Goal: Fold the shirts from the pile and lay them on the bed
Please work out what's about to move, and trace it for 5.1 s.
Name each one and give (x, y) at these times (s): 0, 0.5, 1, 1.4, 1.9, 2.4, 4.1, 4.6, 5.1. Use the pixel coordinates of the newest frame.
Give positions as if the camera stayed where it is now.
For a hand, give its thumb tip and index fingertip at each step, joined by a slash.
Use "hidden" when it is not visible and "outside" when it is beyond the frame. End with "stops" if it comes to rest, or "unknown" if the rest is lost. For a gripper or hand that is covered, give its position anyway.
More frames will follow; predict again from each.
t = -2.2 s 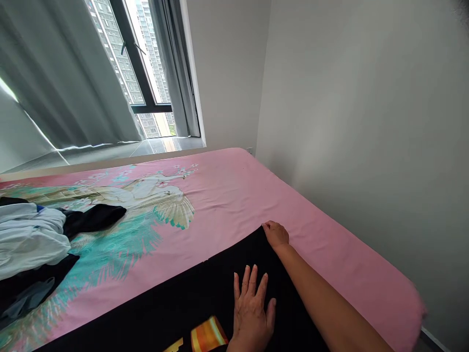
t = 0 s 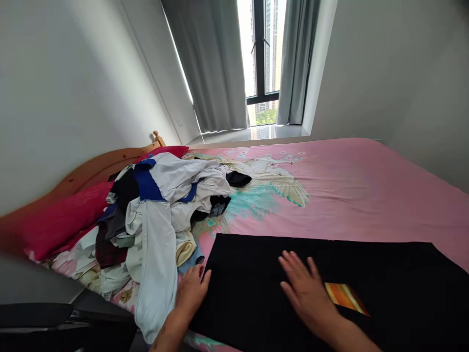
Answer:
black T-shirt with orange logo: (326, 288) (308, 287) (323, 291) (341, 298) (351, 313) (350, 317) (462, 302) (454, 301) (445, 305)
left hand: (207, 268)/(204, 267) (207, 278)/(213, 279) (231, 265)/(234, 249) (253, 278)/(257, 261) outside/(256, 295) outside/(252, 327) outside outside outside
right hand: (285, 281)/(280, 258) (220, 275)/(221, 260) (239, 266)/(235, 253) (266, 270)/(248, 264) (260, 287)/(263, 286) (247, 277)/(249, 259) unknown

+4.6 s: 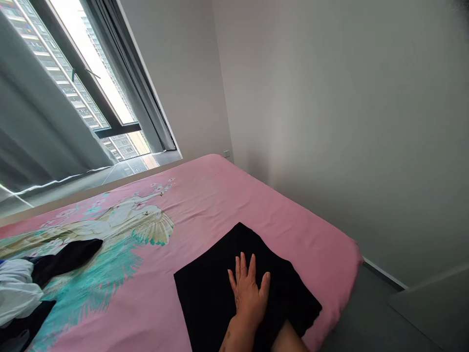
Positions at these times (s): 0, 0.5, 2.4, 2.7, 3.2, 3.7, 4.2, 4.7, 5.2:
black T-shirt with orange logo: (242, 288) (240, 296) (210, 338) (109, 261) outside outside outside outside outside
left hand: (266, 273)/(254, 255) (270, 278)/(258, 257) outside outside/(7, 313) outside unknown

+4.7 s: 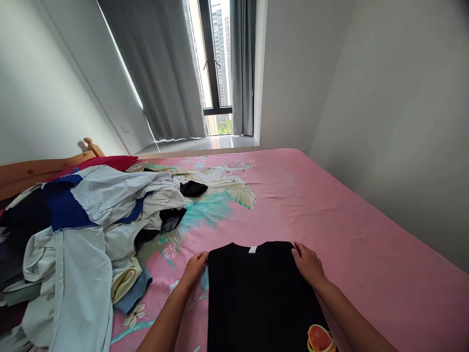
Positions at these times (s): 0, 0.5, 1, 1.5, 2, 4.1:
black T-shirt with orange logo: (260, 301) (260, 297) (260, 295) (260, 303) (266, 315) (381, 249)
left hand: (210, 252)/(212, 255) (214, 250)/(212, 251) (215, 255)/(216, 249) (237, 268)/(227, 250) (235, 262)/(225, 247) (382, 274)/(367, 284)
right hand: (294, 249)/(293, 243) (290, 241)/(292, 249) (290, 245)/(290, 242) (276, 256)/(279, 242) (281, 253)/(284, 242) outside/(467, 275)

